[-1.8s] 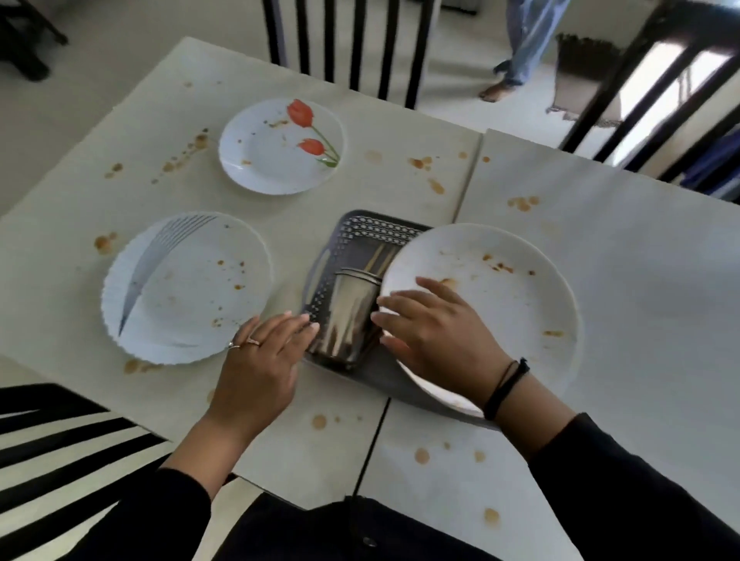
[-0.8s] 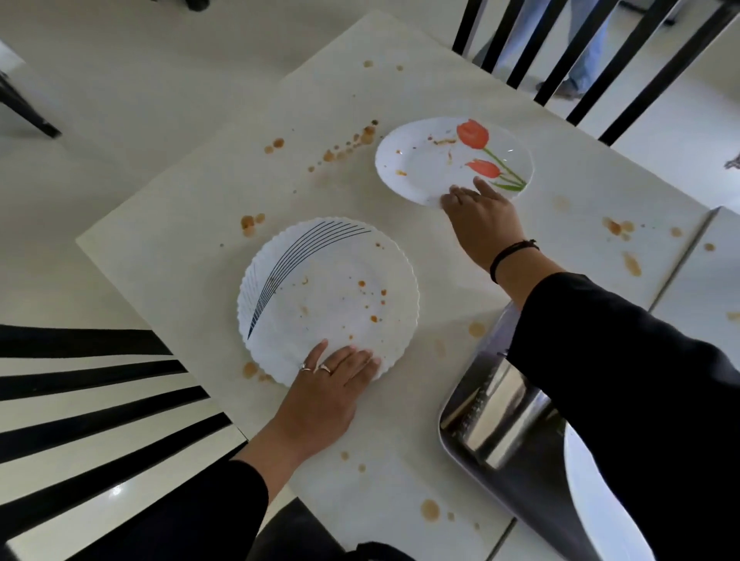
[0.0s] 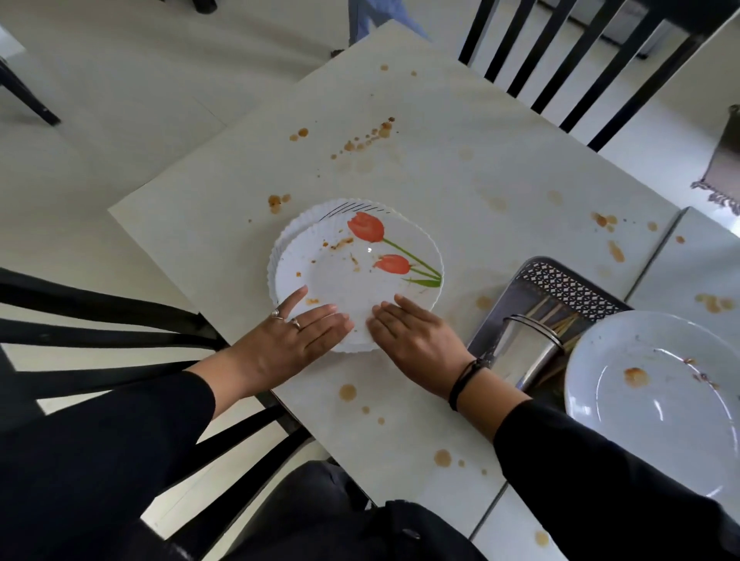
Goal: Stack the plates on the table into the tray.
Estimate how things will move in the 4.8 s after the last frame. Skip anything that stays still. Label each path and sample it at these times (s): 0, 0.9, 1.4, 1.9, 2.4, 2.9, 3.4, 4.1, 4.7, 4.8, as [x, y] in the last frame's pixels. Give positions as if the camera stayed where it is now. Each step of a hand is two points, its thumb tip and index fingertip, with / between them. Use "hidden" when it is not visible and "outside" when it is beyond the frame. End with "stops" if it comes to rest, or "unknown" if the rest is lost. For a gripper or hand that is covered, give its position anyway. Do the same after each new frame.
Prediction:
white plate with red tulips: [360, 279] [356, 271] [420, 259] [720, 419] [733, 464] [706, 450] [695, 442] [641, 410] [626, 403] [626, 403]
scalloped white plate with black stripes: [353, 274] [349, 273] [410, 260] [707, 418] [723, 461] [695, 448] [686, 441] [632, 410] [617, 403] [617, 403]
grey perforated plastic tray: [578, 376] [578, 376] [578, 376] [578, 376] [578, 376] [578, 376] [578, 376] [589, 396] stops
steel tumbler: [523, 354] [523, 354] [523, 354] [523, 354] [523, 354] [523, 354] [523, 354] [513, 364] [505, 363] [505, 363]
left hand: [313, 331]/[346, 315] [325, 322]/[348, 311] [372, 306]/[402, 303] [622, 449]/[644, 455] [647, 486]/[658, 489] [593, 462]/[624, 464] [583, 413]/[591, 376] [527, 341]/[495, 293] [482, 324]/[501, 291] [478, 328]/[502, 290]
right hand: [387, 327]/[377, 320] [368, 338]/[366, 310] [437, 325]/[424, 299] [692, 499]/[668, 452] [718, 540]/[679, 491] [674, 536]/[656, 468] outside [713, 475]/outside [718, 517]/[727, 479] [721, 523]/[722, 479]

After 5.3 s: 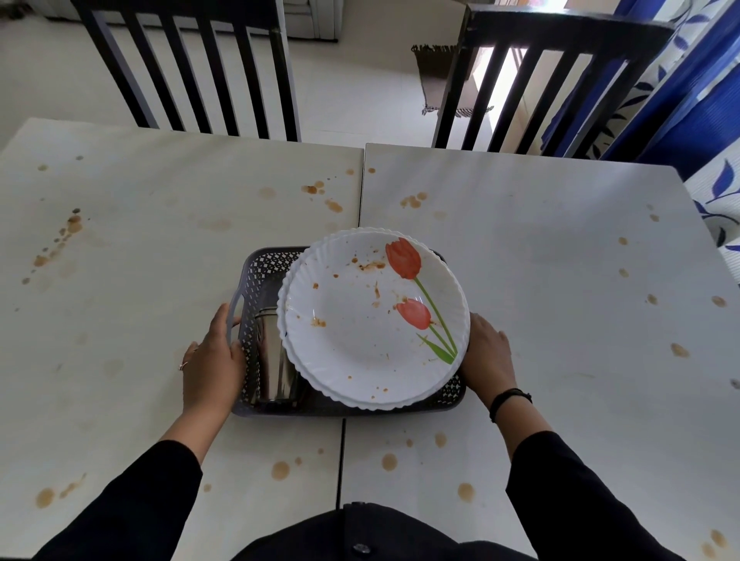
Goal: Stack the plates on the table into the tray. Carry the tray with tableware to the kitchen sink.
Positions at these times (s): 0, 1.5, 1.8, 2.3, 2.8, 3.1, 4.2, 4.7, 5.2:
white plate with red tulips: [377, 317] [387, 334] [408, 410] outside outside hidden hidden hidden hidden
scalloped white plate with black stripes: [372, 322] [381, 340] [400, 417] outside outside hidden hidden hidden hidden
grey perforated plastic tray: [348, 332] [353, 346] [369, 420] outside outside hidden hidden hidden hidden
steel tumbler: [275, 356] [261, 370] [258, 443] outside outside hidden hidden hidden hidden
left hand: [229, 344]/[220, 303] [213, 344]/[212, 297] [209, 403]/[210, 356] outside unknown
right hand: [454, 340]/[455, 313] [477, 365]/[495, 306] [521, 457]/[548, 390] outside outside unknown

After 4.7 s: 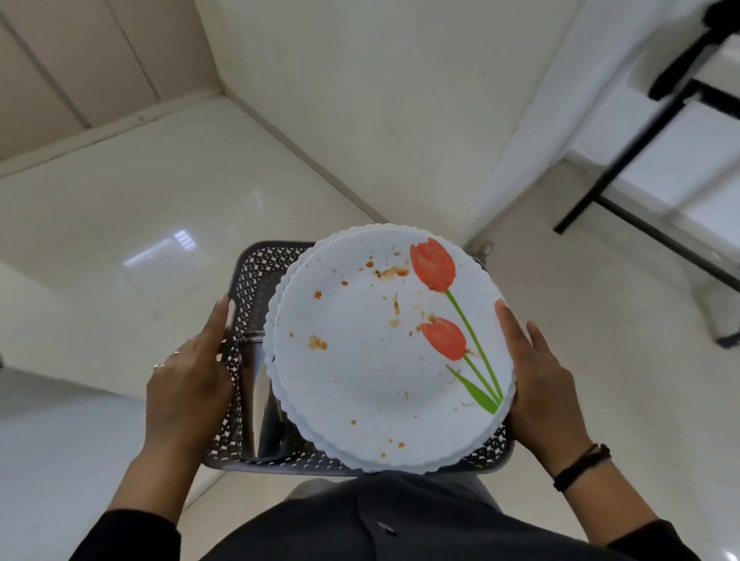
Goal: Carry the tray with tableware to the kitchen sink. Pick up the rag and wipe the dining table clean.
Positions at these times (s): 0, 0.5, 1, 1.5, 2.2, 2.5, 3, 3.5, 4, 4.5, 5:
white plate with red tulips: [393, 346] [261, 153] [41, 97] outside outside outside outside outside outside stops
scalloped white plate with black stripes: [387, 352] [260, 159] [43, 101] outside outside outside outside outside outside stops
grey perforated plastic tray: [361, 359] [261, 204] [77, 163] outside outside outside outside outside outside stops
steel tumbler: [264, 396] [194, 235] [21, 182] outside outside outside outside outside outside stops
left hand: [210, 374]/[227, 298] [138, 235]/[110, 181] outside outside outside outside outside outside outside unknown
right hand: [470, 367]/[497, 302] [319, 148]/[291, 89] [101, 80]/[45, 32] outside outside outside outside outside outside unknown

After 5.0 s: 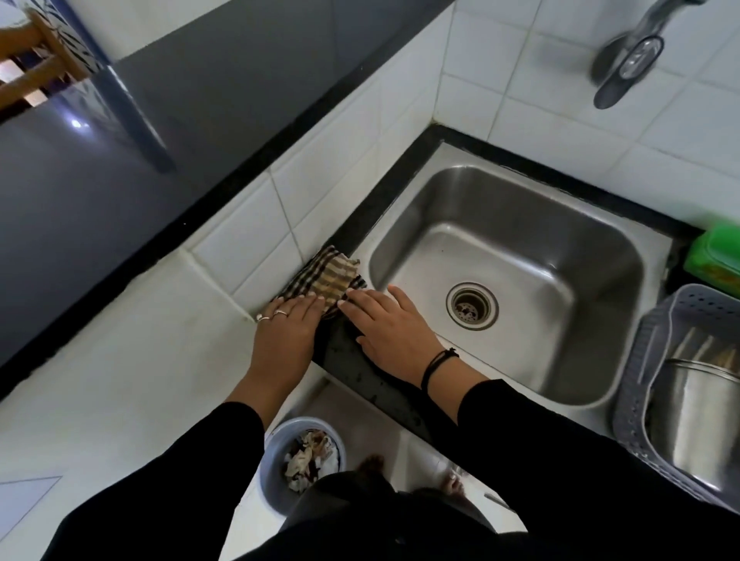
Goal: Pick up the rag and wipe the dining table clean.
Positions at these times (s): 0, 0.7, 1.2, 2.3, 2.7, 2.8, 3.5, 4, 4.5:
checkered rag: [320, 283] [445, 558] outside hidden hidden hidden outside outside outside
left hand: [307, 320]/[316, 300] outside outside unknown
right hand: [365, 339]/[348, 302] outside outside unknown

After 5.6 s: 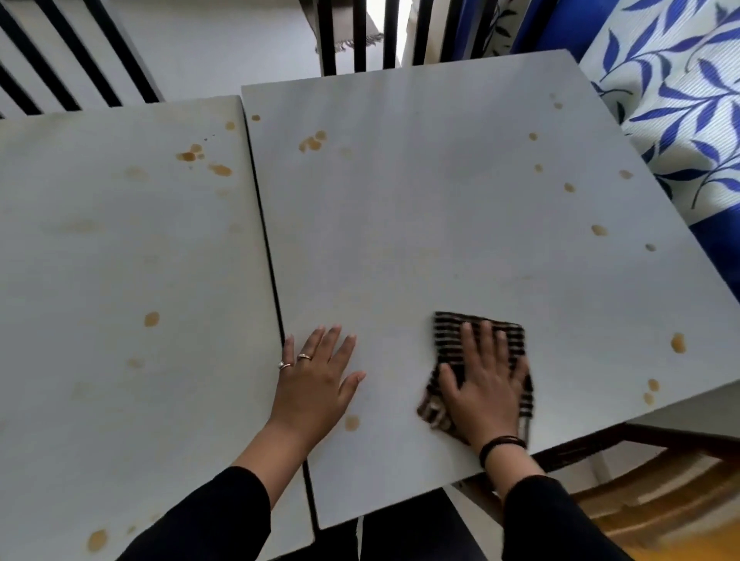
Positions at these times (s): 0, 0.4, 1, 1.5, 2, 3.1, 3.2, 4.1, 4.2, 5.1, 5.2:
checkered rag: [478, 372] [440, 284] [548, 280] [541, 383] [566, 359] [690, 334] [681, 283] [615, 198] [598, 164] [564, 122] [560, 102]
left hand: [356, 374]/[345, 347] [380, 318]/[374, 291] [415, 316]/[413, 289] [417, 316]/[413, 292] [499, 300]/[502, 282] [528, 300]/[520, 269] [529, 298]/[520, 268] [478, 200]/[459, 182] [474, 199]/[459, 182] [457, 176]/[453, 162] [457, 174]/[453, 161]
right hand: [444, 366]/[469, 324] [412, 282]/[424, 242] [519, 269]/[539, 239] [515, 383]/[529, 333] [532, 351]/[558, 316] [667, 300]/[705, 299] [664, 261]/[701, 261] [591, 180]/[616, 165] [578, 152]/[603, 138] [545, 106]/[567, 93] [543, 89]/[565, 78]

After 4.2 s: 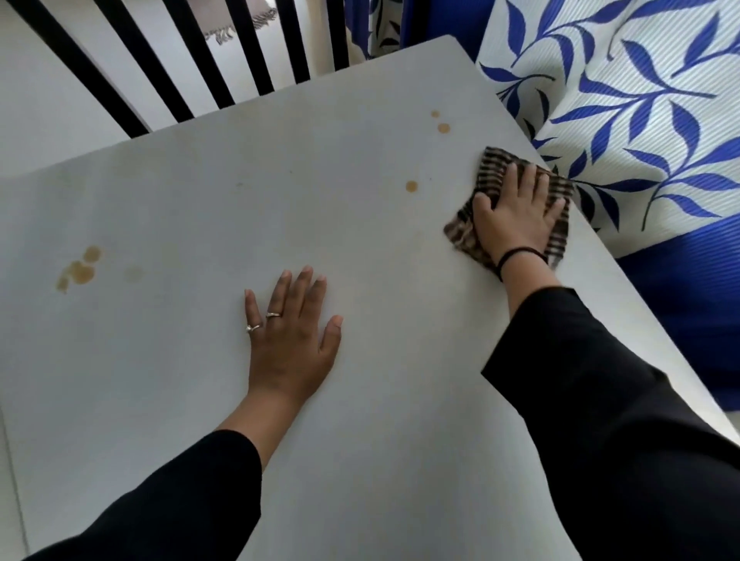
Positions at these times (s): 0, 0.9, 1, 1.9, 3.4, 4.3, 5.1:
checkered rag: [512, 208] [462, 150] [455, 121] [310, 213] [326, 161] [163, 365] [64, 203]
left hand: [333, 318]/[317, 282] [311, 278]/[309, 249] [309, 276]/[307, 249] [284, 283]/[273, 248] [128, 446]/[93, 416] [110, 456]/[77, 426] [132, 457]/[81, 424]
right hand: [483, 198]/[515, 169] [432, 134]/[461, 107] [427, 107]/[458, 84] [281, 233]/[274, 187] [289, 153]/[314, 120] [158, 397]/[115, 358] [7, 221]/[2, 174]

